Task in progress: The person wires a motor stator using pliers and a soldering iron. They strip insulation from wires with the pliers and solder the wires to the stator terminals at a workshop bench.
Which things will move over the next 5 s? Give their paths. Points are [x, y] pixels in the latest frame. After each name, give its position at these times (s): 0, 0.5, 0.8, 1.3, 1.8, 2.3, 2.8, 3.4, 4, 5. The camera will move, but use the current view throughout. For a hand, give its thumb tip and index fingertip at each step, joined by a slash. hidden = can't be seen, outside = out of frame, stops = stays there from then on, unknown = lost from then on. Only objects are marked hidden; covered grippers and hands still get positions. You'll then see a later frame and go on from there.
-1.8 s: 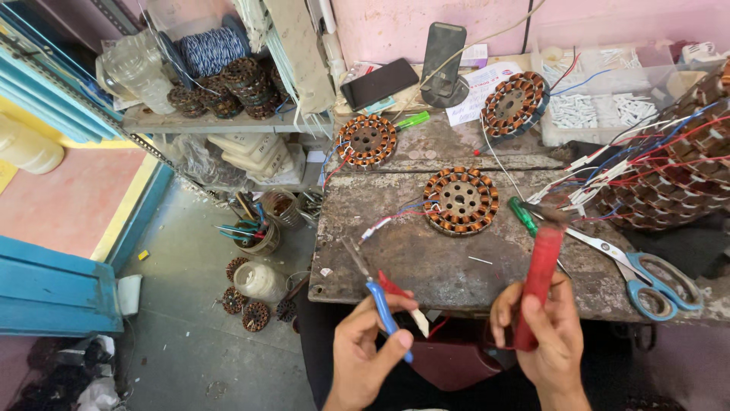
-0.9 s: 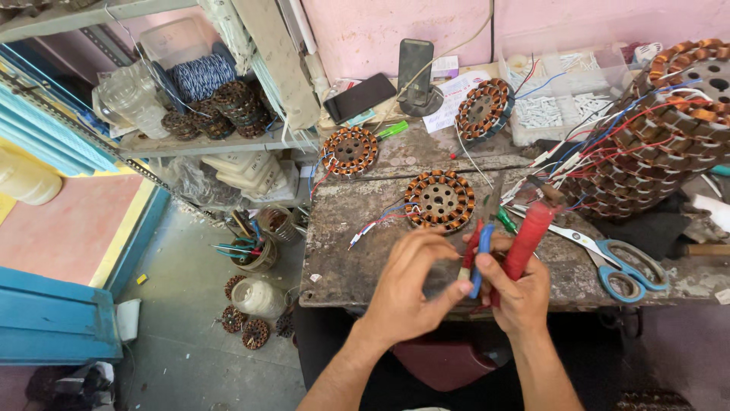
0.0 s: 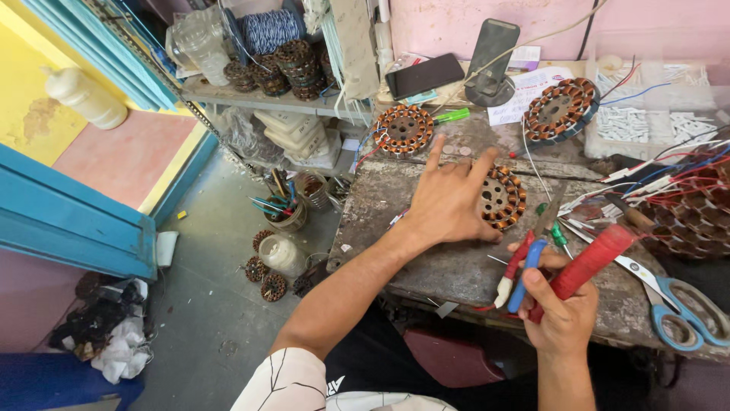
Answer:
blue and red handled pliers: [529, 251] [526, 253] [526, 250] [521, 248] [522, 245] [532, 253] [534, 254] [522, 251] [523, 252] [423, 309]
red-handled soldering tool: [591, 263] [587, 262] [583, 261] [578, 259] [576, 251] [580, 241] [583, 239] [574, 246] [578, 253] [457, 290]
copper-wound motor stator: [495, 199] [393, 133] [398, 125] stops
copper-wound motor stator with silver core: outside outside outside outside outside outside outside [456, 212] [473, 210] [473, 210]
left hand: [493, 239]/[492, 146] [412, 168]/[378, 96] [414, 154]/[381, 91] [420, 149]/[389, 88] [526, 112]/[511, 86] outside outside [470, 257]/[462, 155] [447, 246]/[424, 202] [341, 256]/[331, 254]
right hand: [529, 273]/[529, 267] [526, 275]/[527, 268] [524, 274]/[524, 267] [521, 273]/[521, 264] [522, 268]/[522, 265] [524, 258]/[522, 250] [528, 259]/[527, 250] [520, 265]/[527, 263] [521, 271]/[524, 266] [434, 315]/[428, 312]

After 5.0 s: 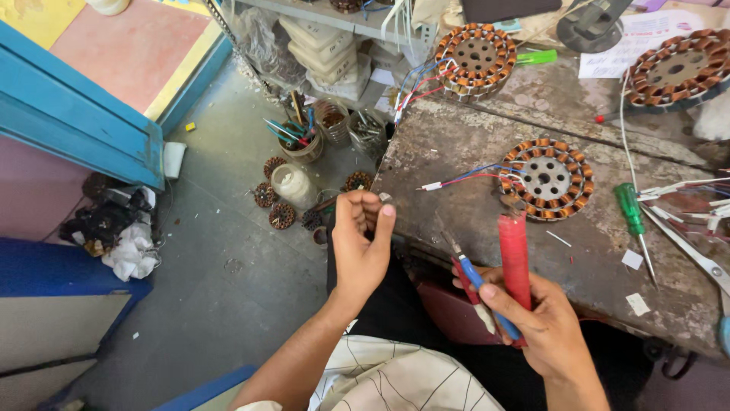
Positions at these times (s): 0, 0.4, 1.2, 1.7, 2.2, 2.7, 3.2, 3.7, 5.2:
blue and red handled pliers: [471, 279] [452, 249] [436, 240] [443, 244] [435, 240] [432, 239] [433, 239] [431, 242] [435, 231]
red-handled soldering tool: [516, 265] [476, 226] [476, 214] [467, 174] [469, 175] [468, 177] [472, 174] [474, 176] [577, 212]
left hand: [391, 210]/[378, 206] [457, 301]/[449, 290] [456, 253]/[457, 257] [463, 264]/[462, 273] [456, 260]/[454, 268] [453, 256]/[448, 263] [457, 261]/[450, 266] [455, 264]/[450, 267] [451, 249]/[445, 260]
right hand: [486, 288]/[476, 282] [466, 254]/[461, 251] [470, 232]/[466, 251] [461, 195]/[458, 183] [458, 194]/[454, 173] [457, 196]/[452, 175] [460, 194]/[456, 172] [463, 194]/[454, 187] [574, 238]/[594, 211]

